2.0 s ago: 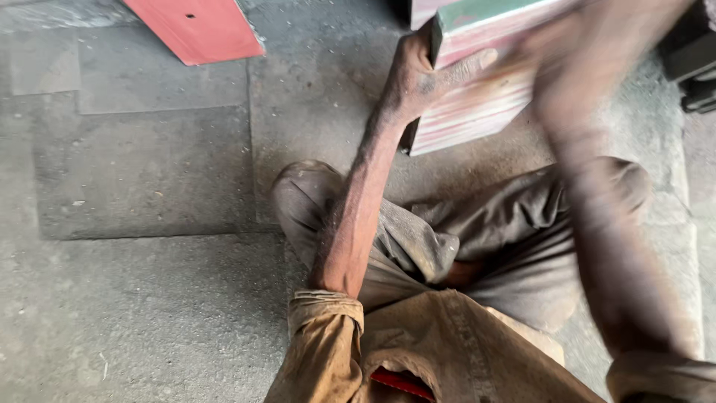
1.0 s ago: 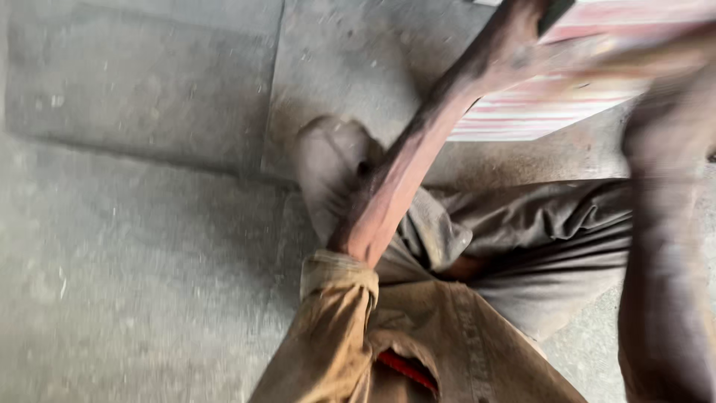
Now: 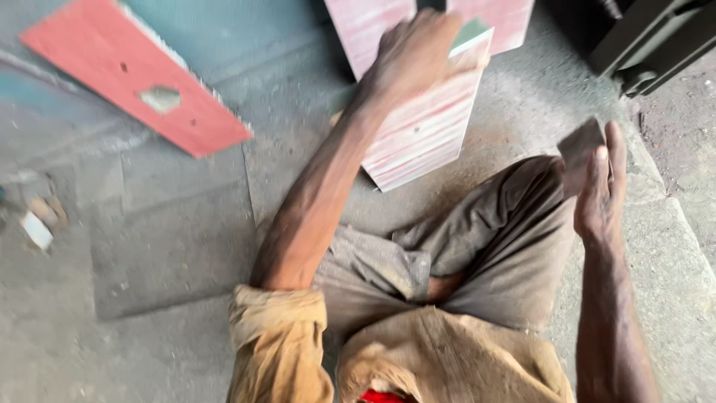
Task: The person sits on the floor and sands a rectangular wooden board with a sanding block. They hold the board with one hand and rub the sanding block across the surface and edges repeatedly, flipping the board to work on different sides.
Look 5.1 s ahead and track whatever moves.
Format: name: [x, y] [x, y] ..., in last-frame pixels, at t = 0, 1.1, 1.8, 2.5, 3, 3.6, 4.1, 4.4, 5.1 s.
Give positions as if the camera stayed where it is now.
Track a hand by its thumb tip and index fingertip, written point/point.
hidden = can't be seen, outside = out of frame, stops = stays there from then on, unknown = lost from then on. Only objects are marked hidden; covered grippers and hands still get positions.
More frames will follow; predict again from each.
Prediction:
pink and white board with green edges: [427, 125] [446, 124] [457, 124] [450, 125] [472, 124] [441, 133] [446, 133] [443, 133] [441, 136]
dark gray sanding block: [580, 151] [535, 141] [366, 176] [367, 176] [428, 148] [466, 131] [500, 115] [496, 119] [493, 120]
left hand: [476, 62]/[450, 39] [318, 156]/[338, 145] [347, 161]/[353, 152] [365, 150]/[358, 148] [343, 177]/[349, 166] [357, 168]/[368, 159] [347, 165]/[356, 164] [414, 136]/[402, 135] [423, 142]/[412, 133]
right hand: [598, 151]/[610, 123] [515, 142]/[521, 103] [392, 168]/[357, 152] [392, 181]/[374, 157] [441, 153]/[421, 122] [443, 144]/[420, 112] [487, 119]/[471, 86] [491, 134]/[470, 100] [490, 136]/[483, 115]

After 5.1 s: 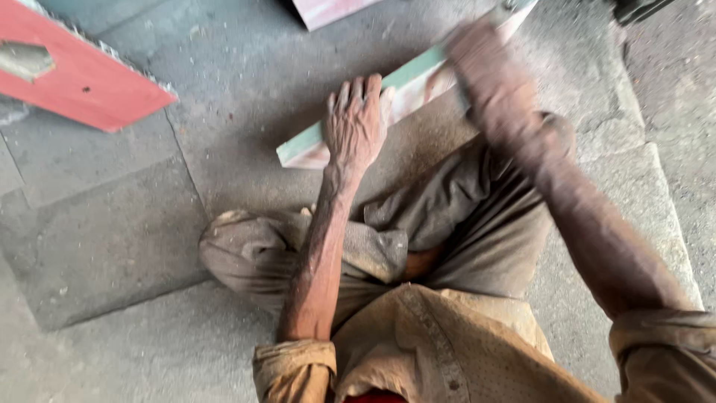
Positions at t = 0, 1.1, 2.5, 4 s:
pink and white board with green edges: [408, 85] [414, 99] stops
dark gray sanding block: [470, 62] [570, 47] [604, 2] [562, 59]
left hand: [387, 94]/[374, 81] [405, 113]/[382, 99] stops
right hand: [465, 82]/[457, 55] [583, 47]/[541, 23] [593, 44]/[565, 26] [563, 33]/[558, 43]

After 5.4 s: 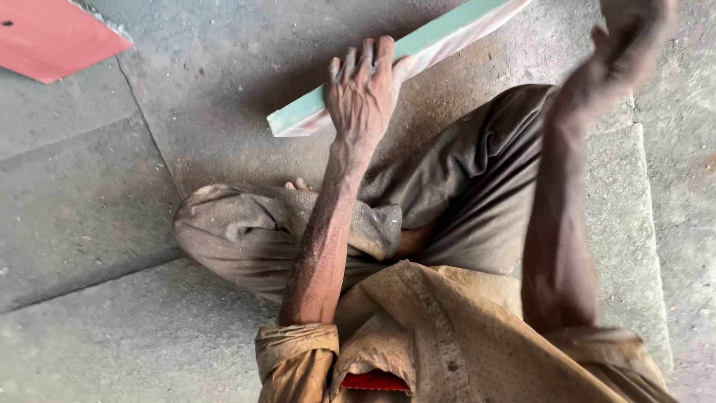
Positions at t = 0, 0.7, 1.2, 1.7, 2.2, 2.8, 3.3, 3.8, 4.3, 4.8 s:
pink and white board with green edges: [408, 56] [392, 35] [396, 48] [398, 42] [405, 39] [448, 10] [384, 92] [374, 103] [383, 94] [387, 99]
dark gray sanding block: [626, 22] [403, 32] [422, 27] [443, 21] [465, 15] outside [421, 24] [363, 73] [311, 117] [334, 86]
left hand: [402, 56]/[381, 33] [367, 36]/[359, 26] [379, 35]/[362, 26] [386, 38]/[364, 24] [386, 51]/[359, 18] [355, 74]/[337, 65] [284, 136]/[297, 132] [264, 145]/[299, 124] [270, 148]/[306, 132] [252, 167]/[281, 138]
right hand: [611, 21]/outside [404, 27]/outside [432, 10]/outside outside [445, 18]/outside outside [384, 35]/outside [340, 83]/[338, 2] [317, 142]/[299, 99] [345, 103]/[340, 58]

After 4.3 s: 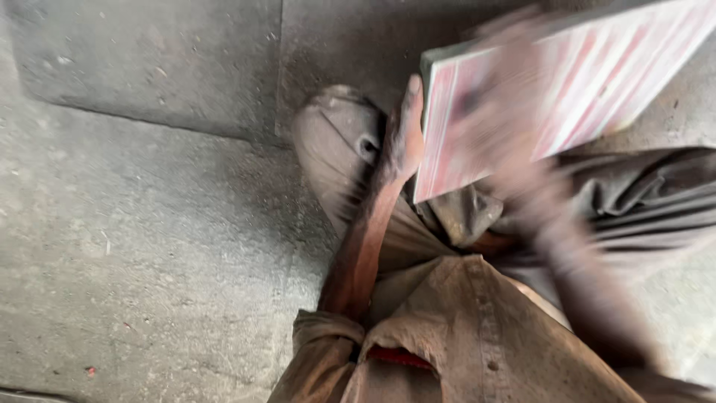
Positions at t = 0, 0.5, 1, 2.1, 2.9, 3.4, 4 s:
pink and white board with green edges: [565, 90] [551, 96] [506, 108] [515, 120] [592, 146] [625, 147] [571, 133]
dark gray sanding block: [492, 73] [523, 54] [586, 66] outside outside outside outside
left hand: [412, 83]/[445, 86] [376, 92]/[413, 79] [361, 95]/[380, 85] [379, 133]/[377, 127] [463, 187]/[468, 168] [467, 190]/[474, 175] [429, 143]/[437, 130]
right hand: [478, 103]/[495, 47] [522, 77]/[550, 26] [596, 50]/[643, 2] outside outside outside outside

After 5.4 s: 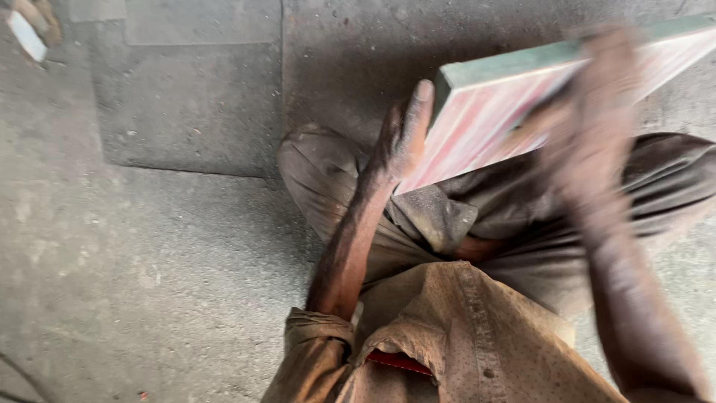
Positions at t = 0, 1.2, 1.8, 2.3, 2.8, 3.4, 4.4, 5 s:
pink and white board with green edges: [543, 101] [514, 105] [456, 112] [477, 107] [495, 109] [556, 86] [495, 105] [503, 97]
dark gray sanding block: hidden [453, 82] [590, 72] outside outside [443, 106] [629, 56] [656, 63]
left hand: [420, 87]/[436, 127] [343, 112]/[383, 97] [321, 105]/[339, 87] [336, 111]/[348, 90] [358, 123]/[367, 110] [417, 77]/[438, 92] [370, 102]/[388, 84] [377, 101]/[380, 120]
right hand: [515, 90]/[563, 12] [493, 112]/[520, 70] [628, 45]/[675, 12] outside outside/[710, 31] [461, 130]/[481, 54] [641, 50]/[677, 10] [711, 27]/[659, 36]

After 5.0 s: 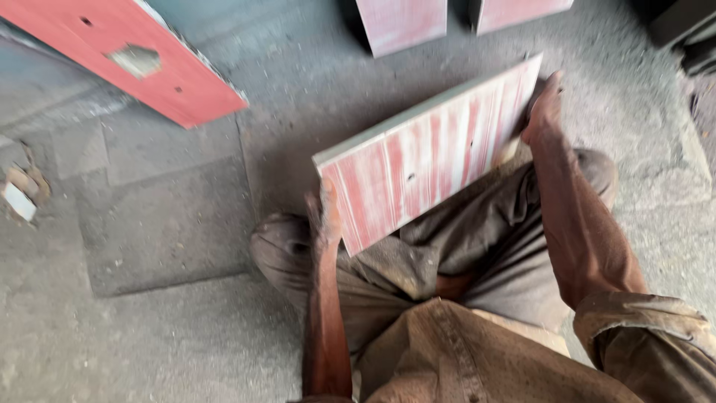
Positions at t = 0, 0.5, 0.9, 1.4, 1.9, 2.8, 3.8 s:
pink and white board with green edges: [431, 151] [510, 69] [475, 90] [526, 79] [553, 90] [562, 58] [586, 62]
dark gray sanding block: [539, 95] [554, 33] outside [681, 30] [671, 70] [671, 61] [529, 154]
left hand: [326, 183]/[336, 195] [340, 167]/[368, 143] [374, 145]/[367, 127] [450, 67]/[464, 79] [453, 60]/[508, 77] [511, 60]/[546, 47] [476, 81]/[495, 66]
right hand: [561, 64]/[533, 77] outside outside [680, 62]/outside [614, 80]/[608, 8] [635, 65]/[618, 12] [550, 144]/[570, 92]

